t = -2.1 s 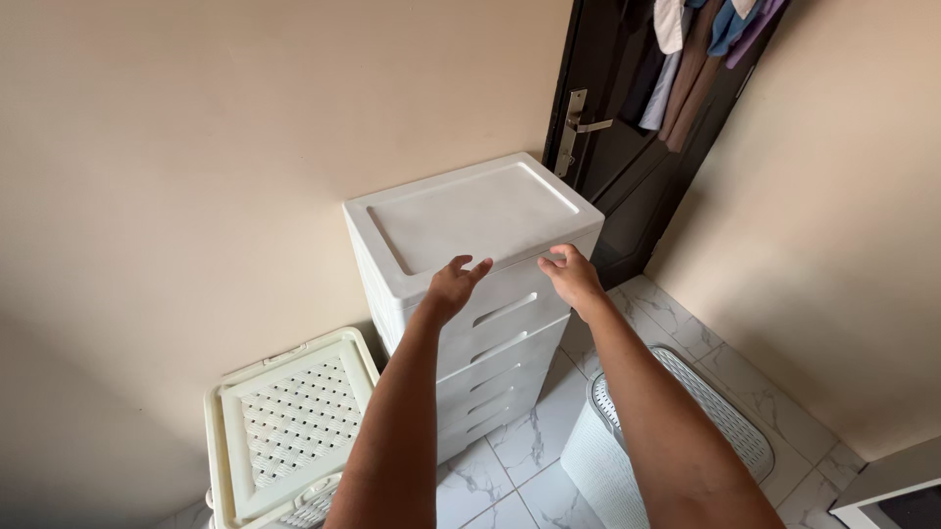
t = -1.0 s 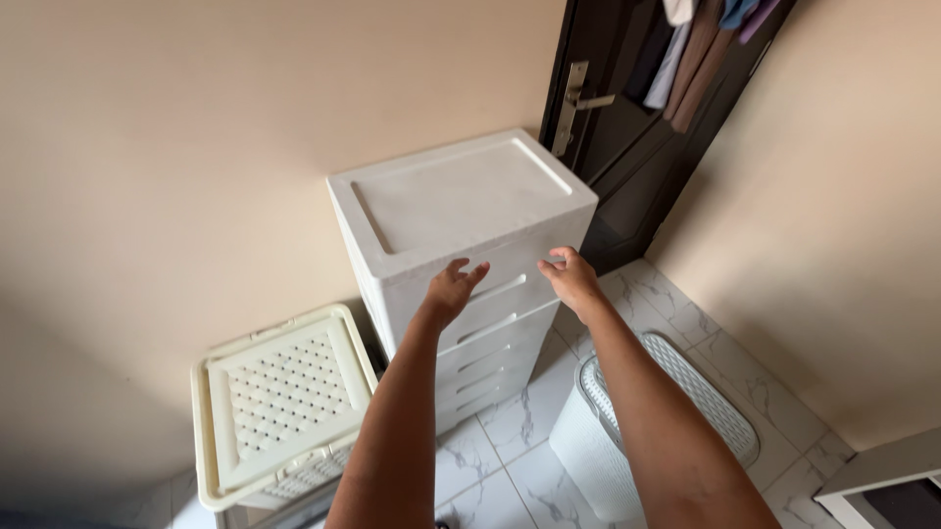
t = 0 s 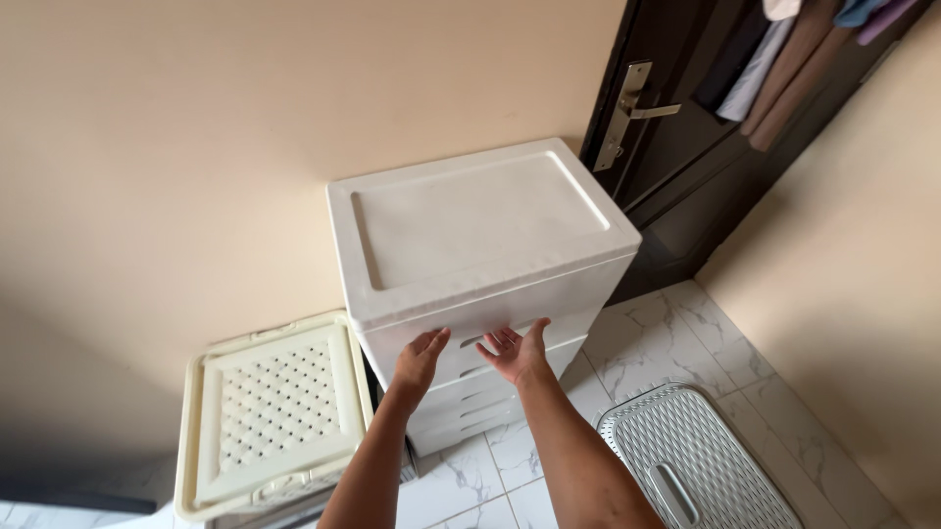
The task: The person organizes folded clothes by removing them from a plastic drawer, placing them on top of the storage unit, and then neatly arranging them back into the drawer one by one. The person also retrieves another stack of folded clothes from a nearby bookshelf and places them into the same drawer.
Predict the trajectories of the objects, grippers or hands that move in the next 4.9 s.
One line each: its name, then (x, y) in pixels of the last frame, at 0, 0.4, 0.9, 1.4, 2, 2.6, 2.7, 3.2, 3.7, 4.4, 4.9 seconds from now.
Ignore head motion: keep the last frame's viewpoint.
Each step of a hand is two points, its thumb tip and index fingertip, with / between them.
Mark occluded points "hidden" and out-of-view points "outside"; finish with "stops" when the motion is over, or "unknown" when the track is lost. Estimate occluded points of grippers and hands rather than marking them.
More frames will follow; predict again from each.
white plastic drawer: (493, 316) (496, 314) (505, 345) (498, 344) (496, 346) (511, 367) (526, 385) (665, 475) (666, 476) (672, 493) (679, 489)
left hand: (445, 330)/(442, 335) (412, 387)/(419, 385) (362, 366)/(361, 366) (379, 368)/(357, 329) (378, 380)/(353, 340) (378, 400)/(360, 355) (392, 410)/(375, 361) (537, 401)/(546, 365) (566, 384)/(585, 361) (585, 399)/(607, 371) (589, 433)/(593, 442)
right hand: (548, 318)/(499, 327) (556, 337)/(504, 349) (576, 371)/(524, 380) (624, 372)/(605, 381) (625, 302)/(615, 272) (648, 340)/(637, 311) (666, 361)/(654, 332) outside outside outside (657, 429)/(662, 411)

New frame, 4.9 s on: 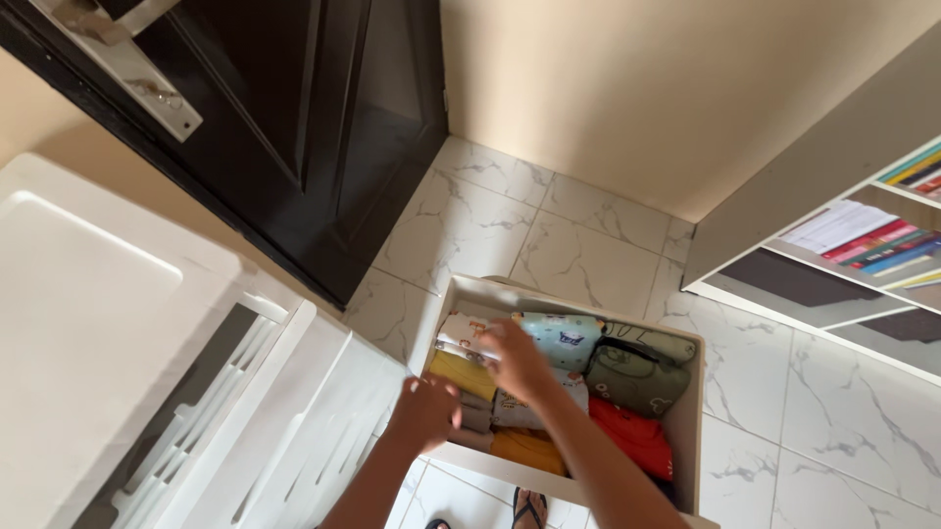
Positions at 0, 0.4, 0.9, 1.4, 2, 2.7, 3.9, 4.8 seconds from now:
white, yellow and grey clothes stack: (463, 373) (451, 367) (456, 354) (458, 374) (453, 377) (424, 266) outside outside
mint, blue and orange clothes stack: (541, 394) (541, 394) (541, 394) (541, 394) (541, 394) (541, 394) hidden (523, 384)
yellow lion-print garment: (462, 373) (442, 363) (452, 327) (446, 367) (436, 380) (426, 222) outside outside
left hand: (440, 421)/(451, 425) (428, 428)/(428, 428) (429, 422)/(436, 412) (433, 417)/(443, 406) (412, 384)/(426, 359) (370, 303)/(403, 303) outside (504, 398)/(513, 384)
right hand: (494, 360)/(486, 337) (474, 377)/(457, 350) (461, 353)/(465, 319) (460, 420)/(459, 375) (475, 419)/(452, 370) (430, 303)/(428, 215) (91, 273)/outside (532, 462)/(509, 414)

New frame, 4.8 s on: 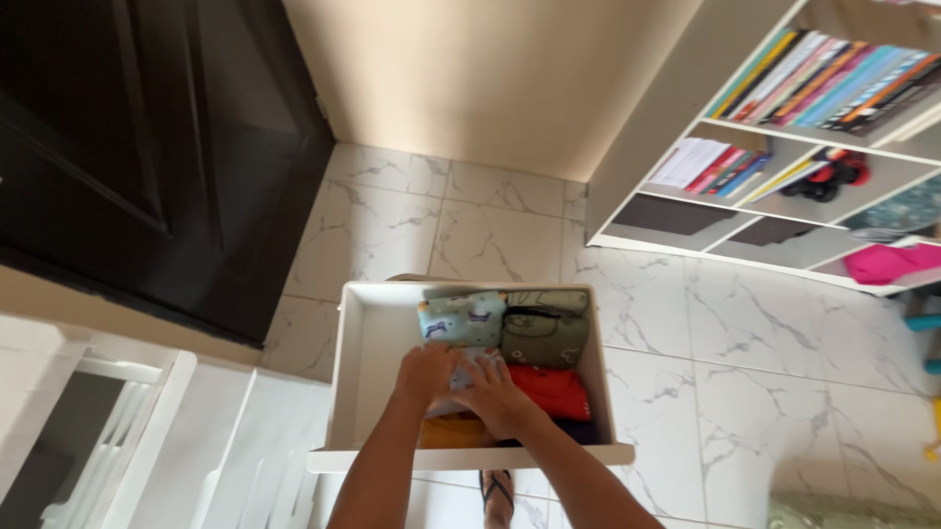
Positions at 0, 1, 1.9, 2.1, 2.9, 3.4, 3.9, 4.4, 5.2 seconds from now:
mint, blue and orange clothes stack: (460, 364) (450, 345) (436, 348) (380, 320) outside outside stops
left hand: (447, 383)/(452, 367) (434, 353)/(437, 331) (414, 353)/(419, 329) (353, 331)/(360, 300) outside (146, 390)/(121, 323) (484, 404)/(471, 396) (492, 408)/(482, 426) (499, 339)/(507, 319)
right hand: (486, 431)/(455, 395) (471, 368)/(464, 354) (469, 362)/(456, 341) (430, 325)/(410, 307) outside (253, 363)/(237, 364) (554, 428)/(549, 394) (538, 463)/(506, 390) (521, 417)/(524, 365)

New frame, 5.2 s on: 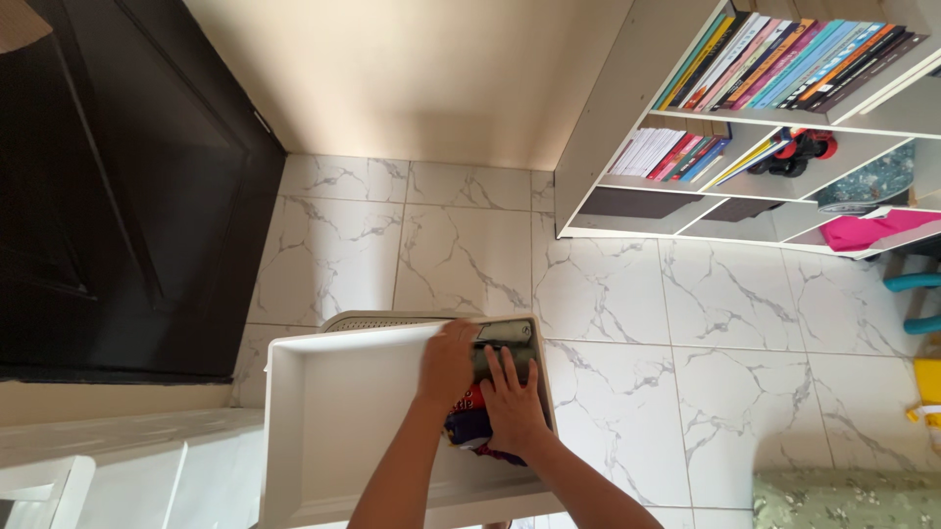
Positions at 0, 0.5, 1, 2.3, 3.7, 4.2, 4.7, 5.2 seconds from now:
green, red and navy clothes stack: (488, 389) (477, 409) outside outside hidden hidden hidden hidden
left hand: (462, 356)/(469, 333) (459, 394)/(456, 352) (43, 478)/outside outside (494, 387)/(464, 331) (674, 371)/(648, 329) (760, 227)/(734, 200) (911, 104)/(890, 80)
right hand: (488, 440)/(490, 383) (487, 443)/(476, 389) (166, 453)/(88, 437) outside (558, 461)/(584, 365) (764, 404)/(808, 335) (811, 238)/(841, 181) (879, 113)/(890, 77)

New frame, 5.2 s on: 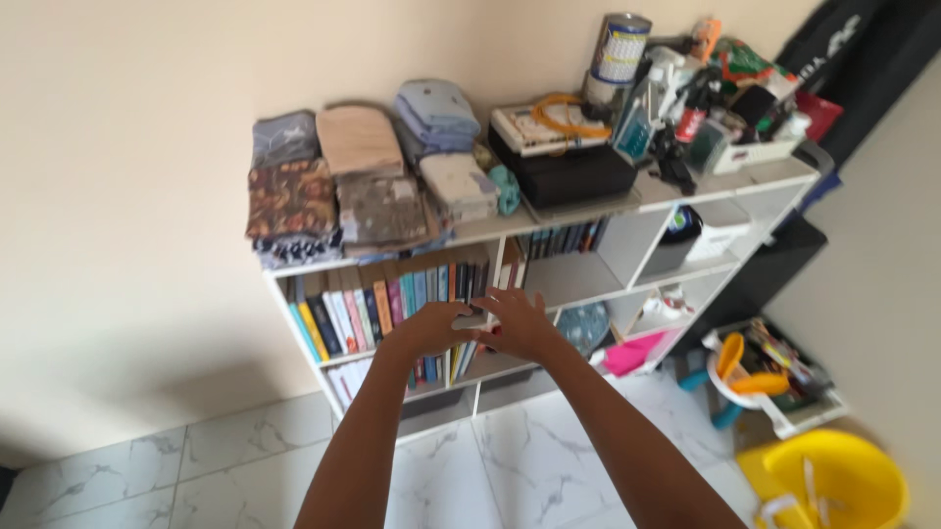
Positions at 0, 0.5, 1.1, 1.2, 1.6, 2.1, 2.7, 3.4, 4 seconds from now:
white folded clothes with blue print: (457, 187) (457, 187) (474, 172) (478, 166) (399, 161) outside outside outside outside
left hand: (481, 339)/(473, 312) (481, 194)/(461, 171) (482, 184)/(467, 185) (479, 177)/(460, 175) (349, 170)/(382, 157) outside outside outside outside
right hand: (478, 339)/(480, 304) (463, 192)/(471, 186) (476, 181)/(474, 191) (480, 175)/(481, 182) (405, 190)/(408, 126) outside outside outside outside

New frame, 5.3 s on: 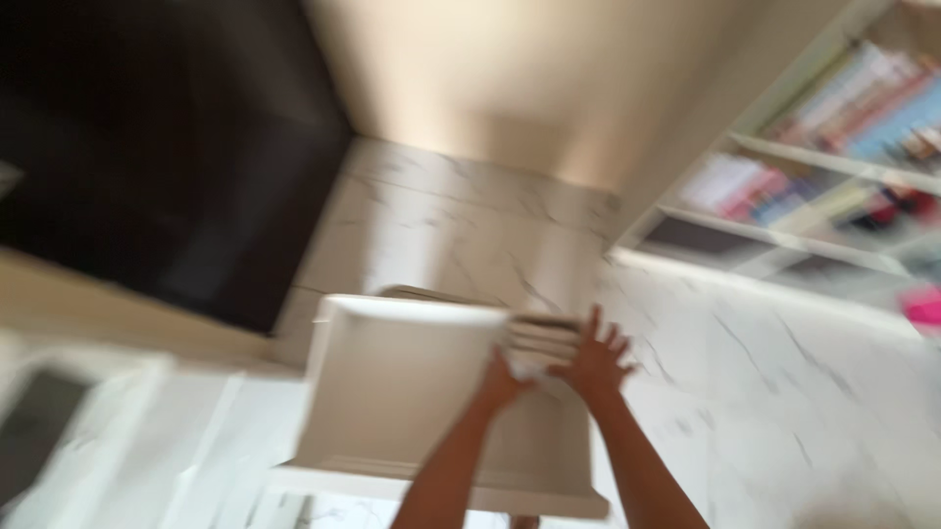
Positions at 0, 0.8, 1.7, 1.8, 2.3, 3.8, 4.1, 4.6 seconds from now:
white folded clothes with blue print: (540, 345) hidden hidden hidden hidden hidden (531, 381) (531, 381)
yellow lion-print garment: outside outside outside outside outside outside outside (445, 386)
left hand: (536, 363)/(501, 333) outside outside outside outside outside outside (436, 403)/(441, 346)
right hand: (547, 372)/(598, 306) outside outside outside outside outside outside (483, 351)/(487, 326)

